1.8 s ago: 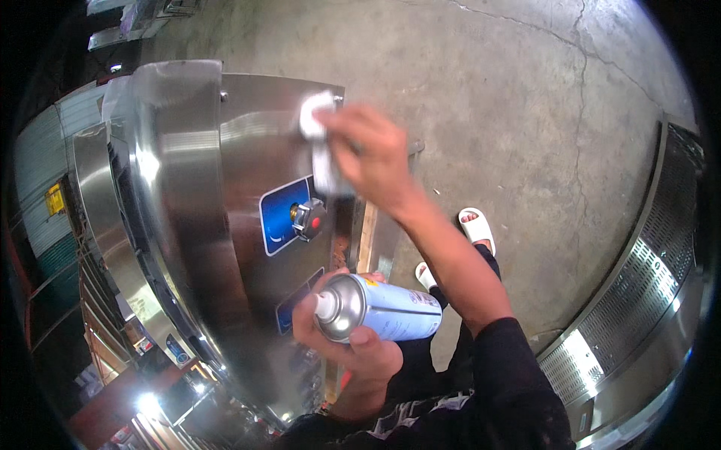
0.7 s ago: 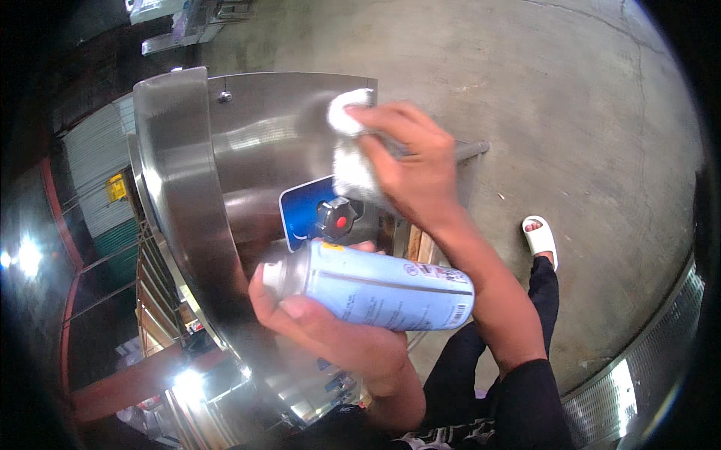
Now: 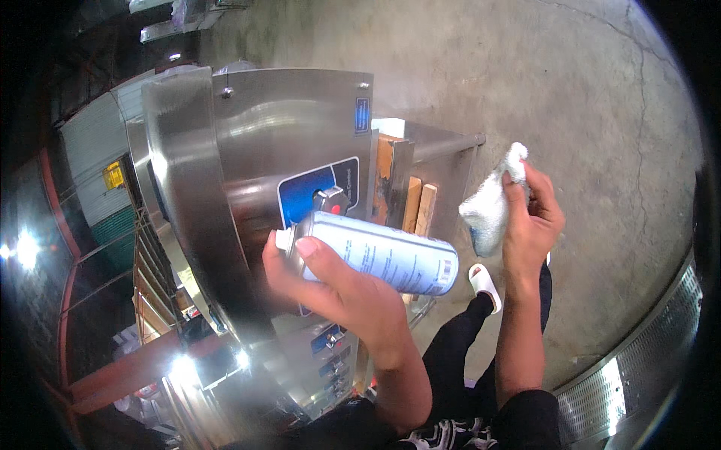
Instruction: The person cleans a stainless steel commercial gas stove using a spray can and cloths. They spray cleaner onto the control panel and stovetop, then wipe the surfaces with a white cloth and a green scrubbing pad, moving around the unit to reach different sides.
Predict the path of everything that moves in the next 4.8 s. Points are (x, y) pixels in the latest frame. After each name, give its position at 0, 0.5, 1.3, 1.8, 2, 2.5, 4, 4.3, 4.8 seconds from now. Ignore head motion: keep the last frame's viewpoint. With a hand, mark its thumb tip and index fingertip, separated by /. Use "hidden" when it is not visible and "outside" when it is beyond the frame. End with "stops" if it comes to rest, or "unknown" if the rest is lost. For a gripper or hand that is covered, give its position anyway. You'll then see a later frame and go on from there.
light blue spray can: (372, 254) (367, 250) (372, 277) (391, 320) (391, 324) (383, 345) (383, 394) (393, 388) (373, 400)
white cloth: (491, 202) (518, 218) (399, 152) (342, 107) (345, 140) (277, 166) (291, 149) (284, 111) (199, 127)
left hand: (297, 244)/(277, 235) (291, 230)/(274, 222) (313, 261)/(284, 241) (340, 343)/(303, 293) (342, 348)/(311, 292) (327, 371)/(293, 312) (342, 412)/(310, 361) (363, 397)/(330, 351) (372, 416)/(319, 385)
right hand: (507, 181)/(512, 161) (535, 195)/(542, 174) (407, 146)/(395, 118) (358, 126)/(347, 112) (356, 132)/(343, 117) (295, 140)/(268, 129) (289, 205)/(255, 196) (286, 162)/(250, 145) (242, 176)/(193, 156)

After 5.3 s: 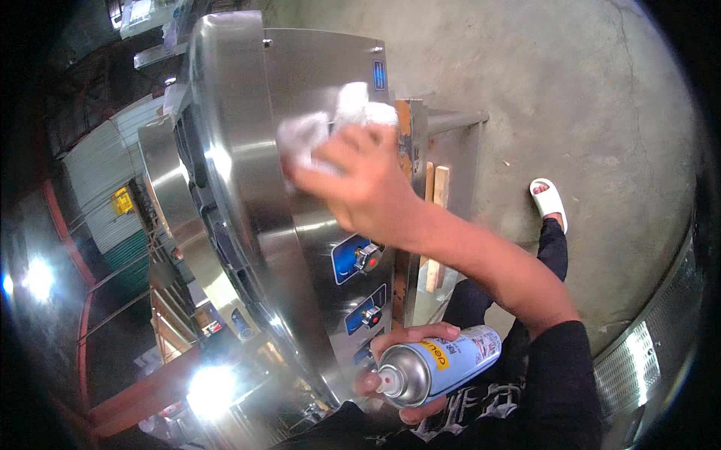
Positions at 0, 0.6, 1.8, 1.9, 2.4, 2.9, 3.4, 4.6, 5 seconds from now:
light blue spray can: (439, 365) (426, 363) (426, 396) (419, 401) (405, 408) (406, 412) (408, 417) (403, 417) (395, 418)
white cloth: (332, 126) (294, 170) (393, 283) (394, 295) (406, 310) (403, 367) (385, 380) (338, 329) (353, 328)
left hand: (397, 401)/(370, 344) (374, 413)/(350, 359) (400, 418)/(401, 383) (401, 419)/(399, 388) (409, 422)/(392, 400) (410, 427)/(387, 416) (396, 435)/(378, 428) (373, 440)/(360, 422) (367, 440)/(350, 424)
right hand: (322, 176)/(294, 168) (321, 225)/(297, 224) (399, 284)/(387, 272) (400, 287)/(386, 276) (408, 307)/(405, 300) (406, 363)/(399, 357) (392, 385)/(380, 381) (352, 344)/(337, 343) (360, 326)/(345, 327)

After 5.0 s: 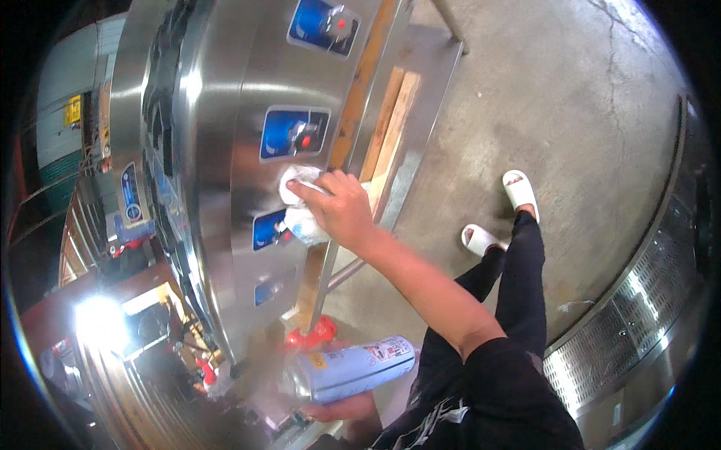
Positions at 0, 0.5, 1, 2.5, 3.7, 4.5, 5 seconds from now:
light blue spray can: (351, 370) (403, 367) hidden (304, 416) (262, 413) outside outside
white cloth: (301, 202) (401, 118) (643, 208) (265, 303) (219, 336) hidden hidden
green scrubbing pad: hidden hidden hidden (194, 270) (240, 354) (568, 289) (605, 45)
left hand: (296, 411)/(262, 375) (334, 414)/(275, 337) unknown
right hand: (315, 196)/(297, 179) (428, 118)/(429, 99) (652, 194)/(646, 191) (238, 294)/(232, 280) (235, 352)/(232, 341) (569, 241)/(578, 219) (593, 34)/(601, 47)

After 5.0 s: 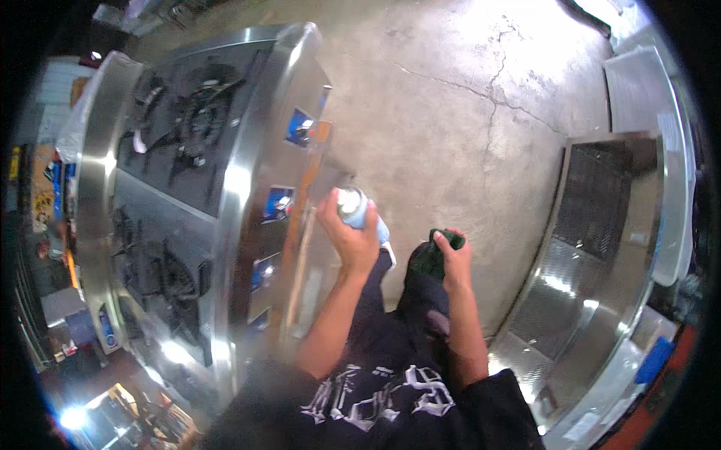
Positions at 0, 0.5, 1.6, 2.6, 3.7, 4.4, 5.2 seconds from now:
light blue spray can: (360, 216) (351, 128) (346, 120) (352, 129) (355, 196) stops
green scrubbing pad: (437, 251) (473, 197) (480, 198) (472, 181) (328, 99) stops
left hand: (372, 208)/(332, 191) (347, 122)/(316, 126) (339, 113)/(312, 118) (348, 125)/(316, 136) (351, 199)/(310, 216) stops
right hand: (435, 235)/(443, 231) (470, 190)/(475, 189) (476, 196)/(481, 193) (467, 174)/(472, 173) (315, 108)/(320, 93) (316, 113)/(321, 97) (317, 113)/(321, 98)

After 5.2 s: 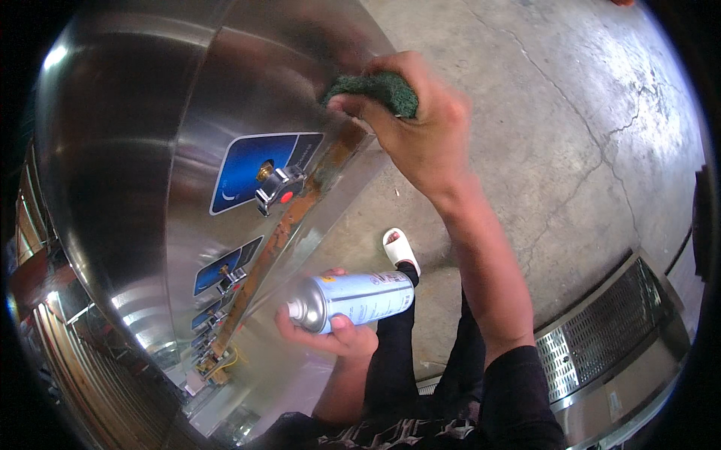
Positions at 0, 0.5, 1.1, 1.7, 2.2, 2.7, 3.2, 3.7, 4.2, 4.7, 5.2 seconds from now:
light blue spray can: (353, 300) (367, 308) (376, 309) (377, 305) (380, 303) (380, 310) (376, 309) (403, 308) (366, 293) (306, 286) (368, 419)
green scrubbing pad: (374, 92) (362, 110) (382, 90) (359, 119) (363, 118) (483, 63) (330, 112) (492, 144) (493, 267) (546, 277) (534, 303)
left hand: (335, 316)/(273, 296) (356, 328)/(288, 303) (370, 331)/(299, 302) (373, 326)/(302, 298) (376, 322)/(310, 298) (375, 331)/(301, 301) (374, 336)/(294, 305) (402, 342)/(314, 315) (375, 299)/(299, 289) (259, 268)/(196, 281) (383, 413)/(338, 409)
right hand: (340, 113)/(357, 85) (340, 119)/(357, 89) (343, 113)/(366, 88) (343, 121)/(359, 86) (356, 109)/(379, 80) (433, 51)/(469, 43) (316, 111)/(344, 74) (480, 126)/(494, 134) (492, 253)/(498, 254) (545, 261)/(552, 262) (531, 286)/(538, 284)

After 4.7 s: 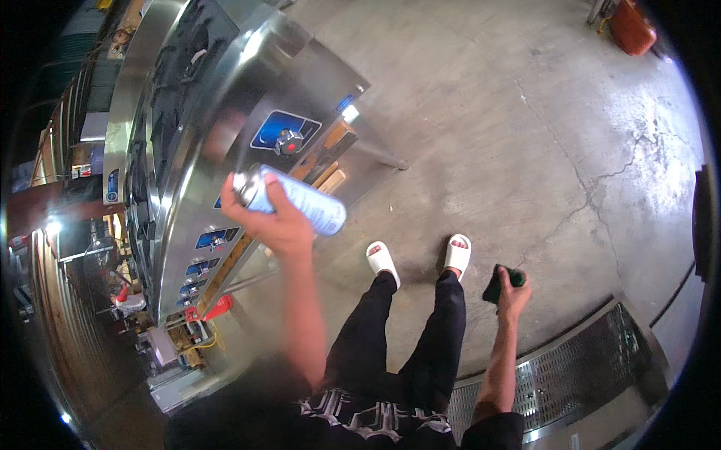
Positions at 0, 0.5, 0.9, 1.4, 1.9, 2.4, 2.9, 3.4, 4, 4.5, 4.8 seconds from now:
light blue spray can: (293, 201) (310, 351) (251, 391) (225, 391) (202, 370) (167, 339) (161, 311) (151, 284) (154, 292) (155, 343) (162, 369)
white cloth: hidden hidden hidden (191, 288) (191, 288) (191, 288) (191, 288) (190, 290) (202, 331) (225, 355) (216, 321)
green scrubbing pad: (501, 283) (485, 302) (349, 304) (235, 344) (187, 273) (184, 268) (218, 247) hidden hidden hidden hidden
left hand: (270, 180)/(229, 180) (324, 350)/(288, 331) (256, 386)/(238, 386) (223, 389)/(219, 393) (196, 368)/(198, 371) (165, 337)/(162, 336) (160, 309)/(159, 309) (150, 282)/(146, 278) (154, 289)/(148, 280) (157, 343)/(147, 333) (160, 370)/(150, 351)
right hand: (502, 269)/(511, 274) (483, 285)/(491, 286) (334, 297)/(342, 290) (226, 339)/(231, 332) (183, 275)/(186, 274) (178, 270)/(182, 269) (218, 258)/(224, 260) (190, 275)/(190, 272) (197, 337)/(202, 337) (230, 371)/(227, 361) (228, 329)/(225, 314)

